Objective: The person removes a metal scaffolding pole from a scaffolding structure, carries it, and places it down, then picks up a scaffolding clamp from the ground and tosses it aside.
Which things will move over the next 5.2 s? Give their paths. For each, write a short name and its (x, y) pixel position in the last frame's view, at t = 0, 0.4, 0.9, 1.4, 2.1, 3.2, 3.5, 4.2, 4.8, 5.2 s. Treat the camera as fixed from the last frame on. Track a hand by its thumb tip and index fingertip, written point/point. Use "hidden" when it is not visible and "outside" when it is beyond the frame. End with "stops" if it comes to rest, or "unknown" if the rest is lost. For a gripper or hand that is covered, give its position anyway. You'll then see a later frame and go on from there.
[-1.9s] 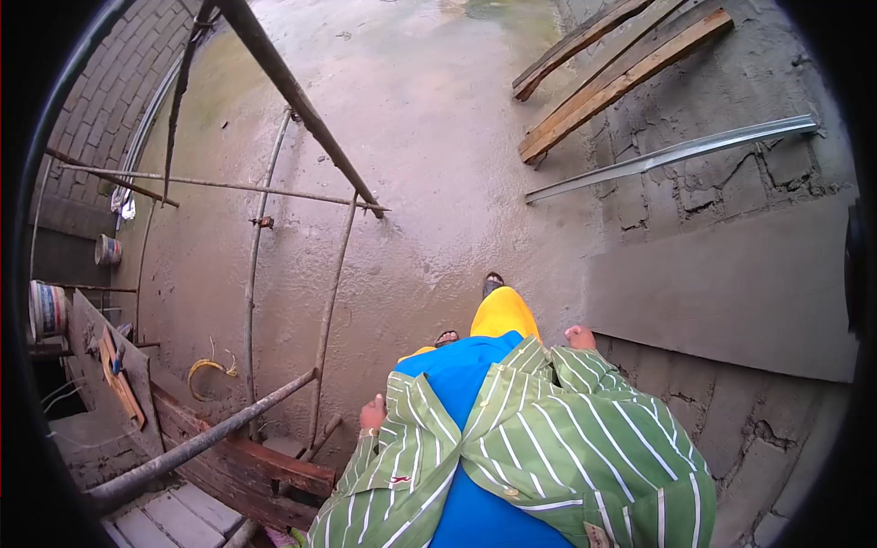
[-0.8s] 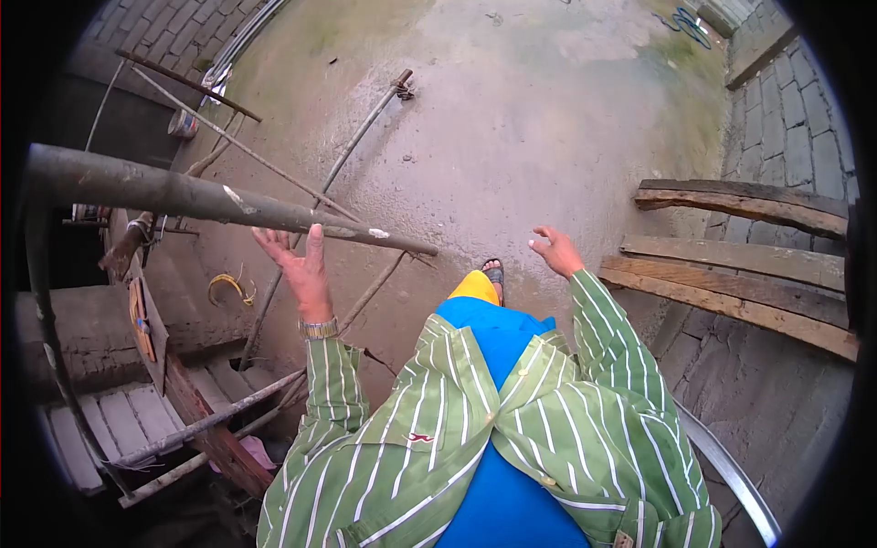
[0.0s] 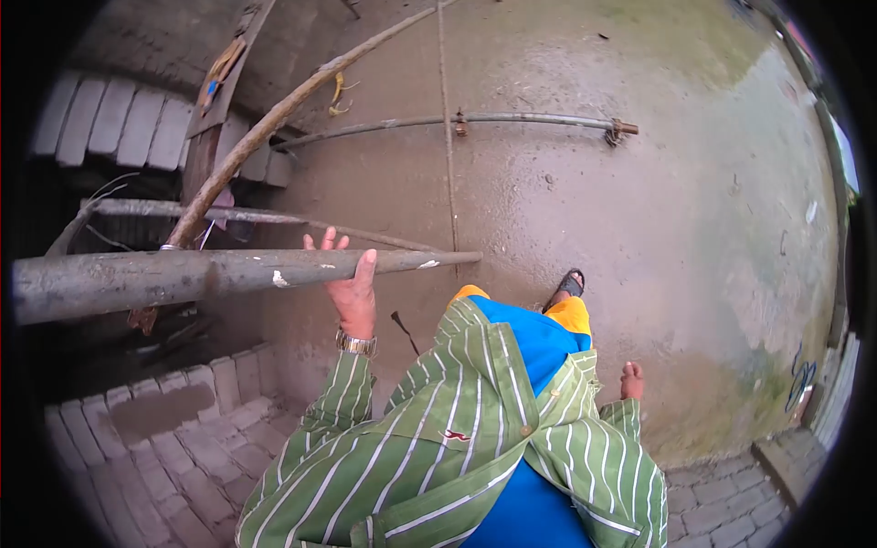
left hand: (375, 254)/(313, 235) (360, 231)/(311, 249) (336, 234)/(310, 247) (327, 247)/(313, 263) (328, 74)/(292, 61) (340, 80)/(304, 101) (340, 77)/(303, 98) (343, 77)/(302, 94) (339, 73)/(299, 87) (312, 84)/(280, 86)
right hand: (626, 363)/(625, 363) (675, 246)/(676, 243) (635, 221)/(636, 220) (630, 151)/(630, 151) (671, 170)/(669, 170) (661, 144)/(658, 143) (661, 159)/(660, 158) (655, 157)/(654, 155) (650, 152)/(649, 148) (593, 133)/(590, 113)

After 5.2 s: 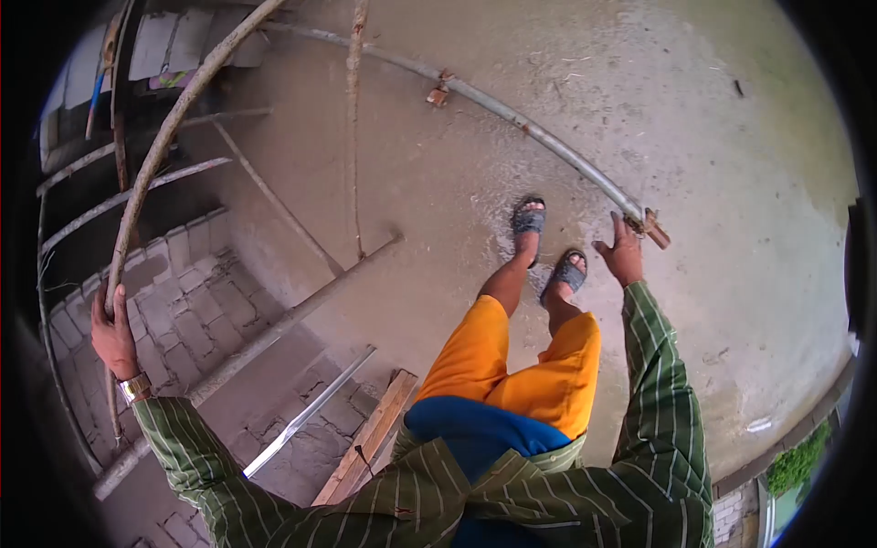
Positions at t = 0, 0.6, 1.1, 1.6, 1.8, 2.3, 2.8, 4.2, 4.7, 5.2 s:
long gray metal scaffolding pole with rusty clamps: (445, 79) (446, 79) (432, 78) (390, 73) (410, 63) (407, 77) (427, 67) (449, 89) (420, 115) (448, 106)
left hand: (118, 288)/(100, 283) (106, 309)/(96, 310) (110, 303)/(99, 303) (115, 298)/(97, 296) (114, 293)/(96, 291) (112, 304)/(99, 307) (112, 303)/(98, 309) (117, 296)/(102, 304) (115, 296)/(101, 303) (389, 258)/(356, 220)
right hand: (598, 245)/(616, 211) (588, 182)/(591, 164) (586, 197)/(591, 179) (575, 224)/(581, 200) (599, 196)/(604, 171) (585, 217)/(581, 204) (615, 203)/(617, 183) (635, 241)/(643, 220) (624, 326)/(619, 314) (646, 308)/(647, 283)

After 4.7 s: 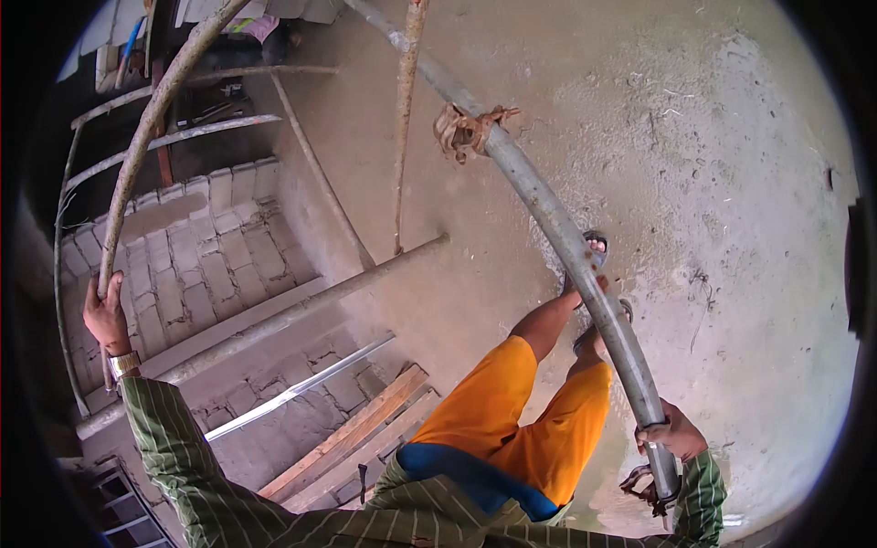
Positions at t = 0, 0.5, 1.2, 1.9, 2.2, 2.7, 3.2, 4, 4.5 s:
long gray metal scaffolding pole with rusty clamps: (485, 130) (523, 125) (547, 128) (521, 140) (526, 159) (559, 162) (565, 189) (500, 109) (491, 108)
left hand: (113, 272)/(101, 274) (406, 311)/(377, 251) (590, 175)/(596, 182) (582, 217)/(590, 208) (595, 236)/(591, 236) (624, 218)/(616, 226) (607, 256)/(608, 257) (556, 154)/(556, 166) (552, 163)/(548, 173)
right hand: (642, 441)/(643, 421) (673, 420)/(684, 393) (682, 428)/(699, 398) (655, 489)/(677, 459) (654, 497)/(657, 469) (692, 456)/(675, 445) (659, 509)/(664, 479) (660, 440)/(659, 416) (648, 439)/(667, 407)

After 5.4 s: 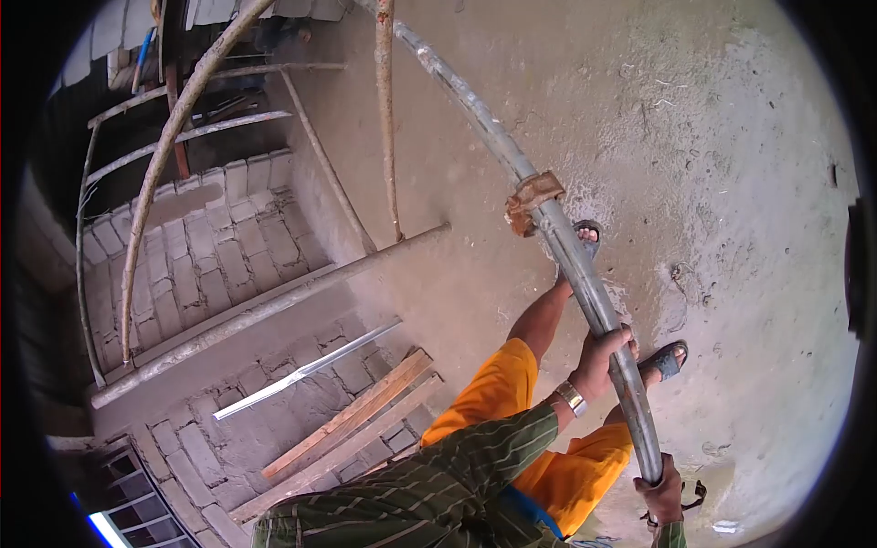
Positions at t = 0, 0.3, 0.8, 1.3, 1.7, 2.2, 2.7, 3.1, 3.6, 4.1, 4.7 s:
long gray metal scaffolding pole with rusty clamps: (536, 192) (543, 183) (547, 198) (544, 199) (544, 197) (551, 190) (552, 192) (552, 191) (552, 192) (553, 193) (563, 188)
left hand: (624, 324)/(618, 307) (640, 330)/(635, 317) (629, 324)/(626, 319) (625, 322)/(623, 319) (624, 322)/(623, 317) (637, 311)/(634, 310) (635, 311)/(634, 311) (634, 311)/(633, 311) (632, 309)/(631, 311) (628, 309)/(631, 310) (643, 299)/(642, 301)
right hand: (638, 477)/(656, 454) (648, 484)/(669, 465) (638, 469)/(659, 452) (644, 458)/(656, 436) (638, 448)/(647, 438) (649, 441)/(663, 431) (649, 441)/(661, 431) (647, 438)/(661, 429) (646, 436)/(662, 428) (643, 444)/(661, 432) (656, 437)/(675, 418)

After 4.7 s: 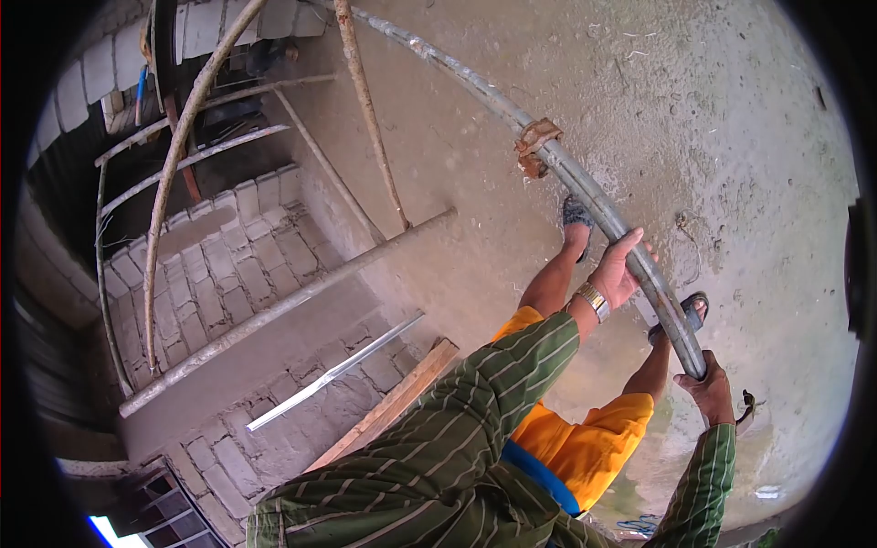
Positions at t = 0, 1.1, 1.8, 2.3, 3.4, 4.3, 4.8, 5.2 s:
left hand: (638, 232)/(639, 236) (632, 246)/(634, 246) (629, 245)/(632, 247) (625, 243)/(628, 239) (548, 152)/(568, 152) (554, 153)/(569, 156) stops
right hand: (681, 382)/(698, 360) (676, 401)/(694, 381) (673, 396)/(691, 378) (675, 392)/(692, 375) (677, 390)/(696, 372) (674, 390)/(691, 370) stops

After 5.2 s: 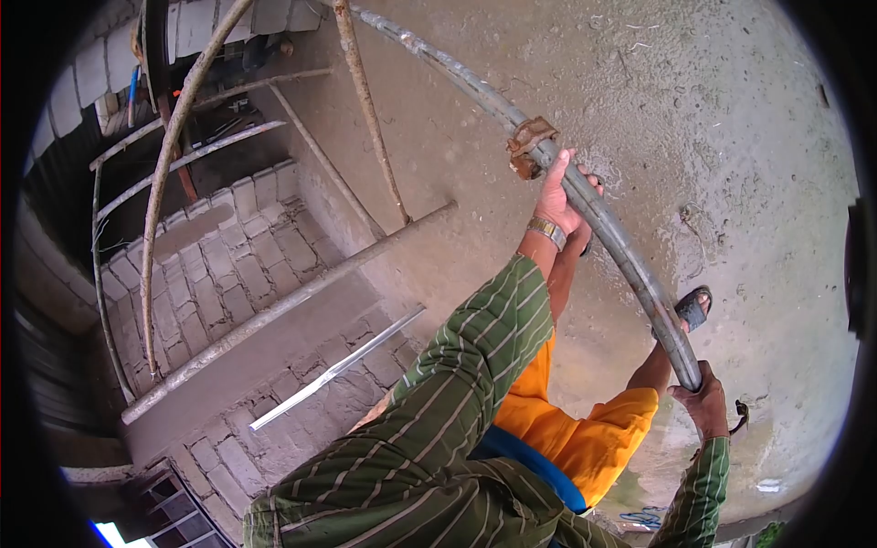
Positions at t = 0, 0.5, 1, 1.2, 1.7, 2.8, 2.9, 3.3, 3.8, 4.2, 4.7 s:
long gray metal scaffolding pole with rusty clamps: (532, 138) (528, 140) (527, 142) (527, 141) (516, 146) (463, 176) (455, 176) (518, 223) (555, 253) (577, 267) (573, 261)
right hand: (675, 392)/(693, 374) (672, 399)/(690, 383) (669, 399)/(689, 382) (669, 398)/(688, 382) (664, 438)/(679, 414) (617, 509)/(634, 481) (612, 516)/(635, 491) (638, 516)/(648, 488) (655, 525)/(679, 509) (661, 531)/(675, 509) (671, 536)/(677, 517)

